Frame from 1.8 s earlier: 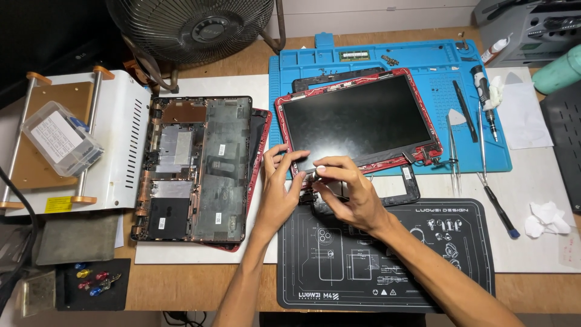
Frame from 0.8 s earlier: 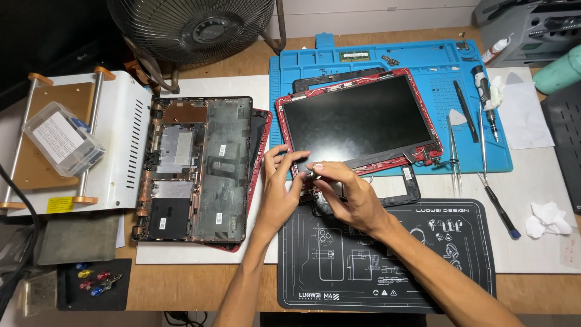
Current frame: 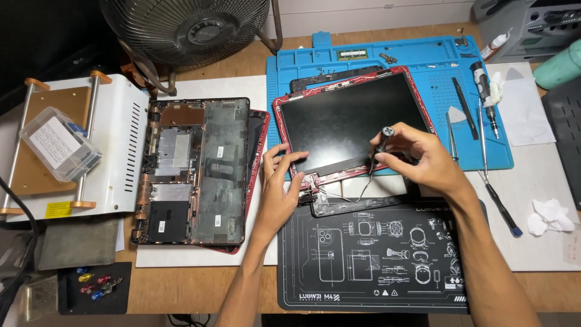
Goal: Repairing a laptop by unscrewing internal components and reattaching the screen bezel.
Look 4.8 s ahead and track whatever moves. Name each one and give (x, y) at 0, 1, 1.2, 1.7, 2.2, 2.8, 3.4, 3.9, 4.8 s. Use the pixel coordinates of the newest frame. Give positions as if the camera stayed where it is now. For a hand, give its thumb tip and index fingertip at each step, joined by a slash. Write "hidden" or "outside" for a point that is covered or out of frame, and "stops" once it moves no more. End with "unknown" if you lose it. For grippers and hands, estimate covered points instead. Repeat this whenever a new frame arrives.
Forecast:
black precision screwdriver with silver cap: (382, 145) (386, 150) (393, 143) (476, 93) (476, 92) (476, 92) (465, 96) (470, 94) (345, 156)
right hand: (381, 157)/(374, 143) (382, 163)/(378, 151) (387, 157)/(387, 145) (467, 96)/(482, 89) (482, 91)/(494, 92) (480, 93)/(491, 96) (465, 97)/(475, 99) (471, 95)/(482, 97) (355, 158)/(355, 147)

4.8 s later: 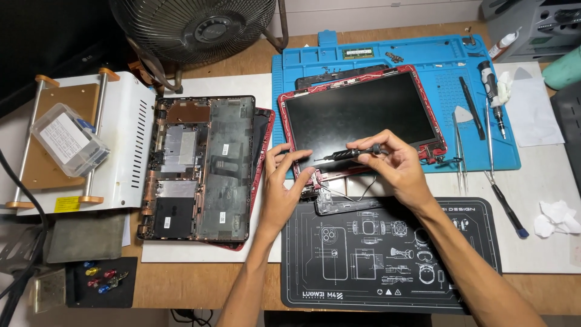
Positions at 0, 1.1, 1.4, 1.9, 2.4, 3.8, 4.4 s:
black precision screwdriver with silver cap: (350, 154) (345, 159) (342, 157) (341, 150) (327, 146) (293, 154) (299, 155)
left hand: (313, 169)/(310, 153) (314, 171)/(312, 170) (314, 171)/(312, 170) (317, 171)/(307, 151) (289, 171)/(298, 143) (297, 170)/(300, 145) (299, 170)/(301, 143)
right hand: (360, 156)/(360, 146) (355, 160)/(357, 149) (341, 161)/(345, 143) (340, 154)/(346, 134) (326, 153)/(348, 125) (294, 159)/(290, 140) (298, 160)/(296, 141)

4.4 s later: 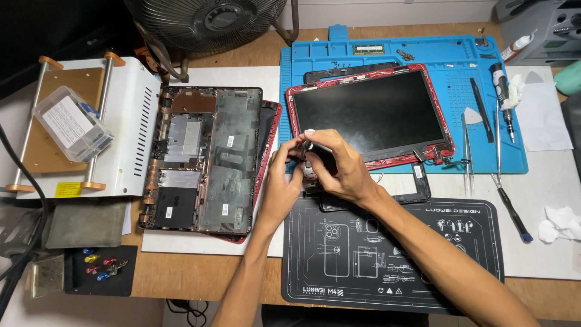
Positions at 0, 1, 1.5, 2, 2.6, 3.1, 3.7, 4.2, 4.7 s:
black precision screwdriver with silver cap: (307, 149) (304, 151) (303, 154) (304, 154) (303, 153) (303, 149) (481, 57) (487, 68) (454, 58)
right hand: (306, 154)/(304, 135) (303, 157)/(298, 141) (304, 158)/(299, 141) (305, 162)/(303, 146) (304, 160)/(300, 144) (302, 159)/(302, 133) (473, 63)/(481, 53) (477, 71)/(488, 61) (446, 67)/(454, 51)

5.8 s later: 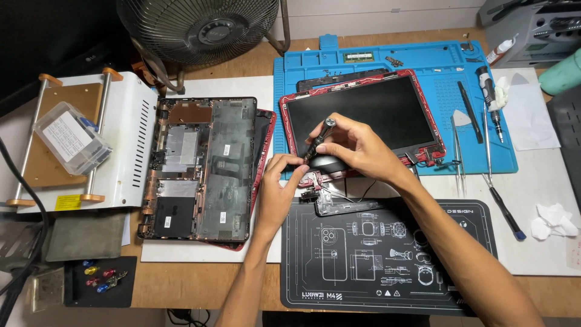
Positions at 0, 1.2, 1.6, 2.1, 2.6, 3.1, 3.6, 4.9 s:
black precision screwdriver with silver cap: (319, 139) (320, 136) (320, 134) (331, 141) (304, 175) (302, 177) (309, 171) (304, 173)
left hand: (304, 166)/(304, 164) (300, 161)/(305, 163) (300, 161)/(305, 162) (279, 154)/(291, 139) (296, 167)/(294, 139) stops
right hand: (315, 148)/(311, 133) (318, 143)/(314, 128) (315, 143)/(313, 127) (330, 149)/(347, 114) (307, 181)/(307, 166) (301, 187)/(299, 173) (308, 182)/(310, 163) (304, 183)/(299, 165)

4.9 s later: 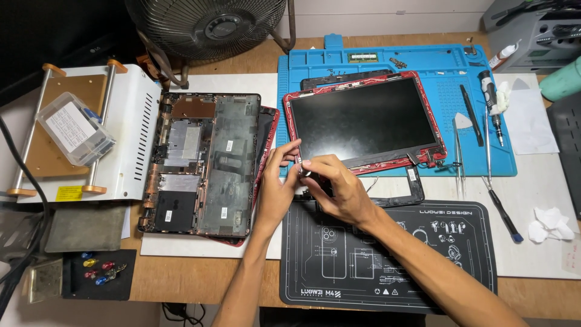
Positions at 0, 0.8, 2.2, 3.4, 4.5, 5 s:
black precision screwdriver with silver cap: (306, 171) (305, 171) (304, 171) (387, 225) hidden hidden
laptop screen in red lid: (364, 123) (364, 123) (364, 123) (366, 124) (352, 107) (356, 130)
black Acer screen bezel: (397, 200) (397, 200) (397, 200) (360, 205) hidden hidden
left hand: (299, 164)/(300, 140) (299, 164)/(300, 140) (299, 165)/(301, 140) (307, 129)/(303, 119) (281, 116)/(282, 104) (280, 133)/(279, 124)
right hand: (306, 181)/(302, 163) (304, 181)/(301, 163) (305, 179)/(302, 165) (390, 215)/(379, 201) unknown

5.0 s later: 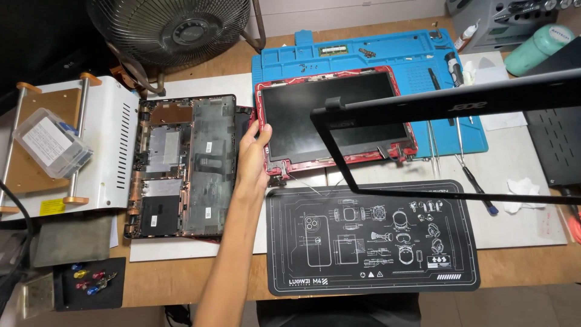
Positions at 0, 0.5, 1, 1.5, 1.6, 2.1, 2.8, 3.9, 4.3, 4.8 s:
black precision screwdriver with silver cap: hidden hidden (480, 109) (441, 107) (440, 105) (489, 117) (430, 194) (468, 139) (460, 108) (444, 110)
laptop screen in red lid: (334, 118) (342, 135) (342, 133) (336, 123) stops
black Acer screen bezel: hidden (440, 136) (374, 189) (356, 189) (354, 189) (318, 107) (305, 119) (354, 80) (343, 97) (341, 108)
left hand: (262, 128)/(261, 120) (277, 135)/(268, 123) (287, 152)/(287, 142) (290, 164)/(308, 152) (301, 173)/(311, 160) (281, 157)/(274, 152) (266, 153)/(261, 149) (290, 134)/(290, 122) (265, 135)/(263, 123) (271, 144)/(265, 130)

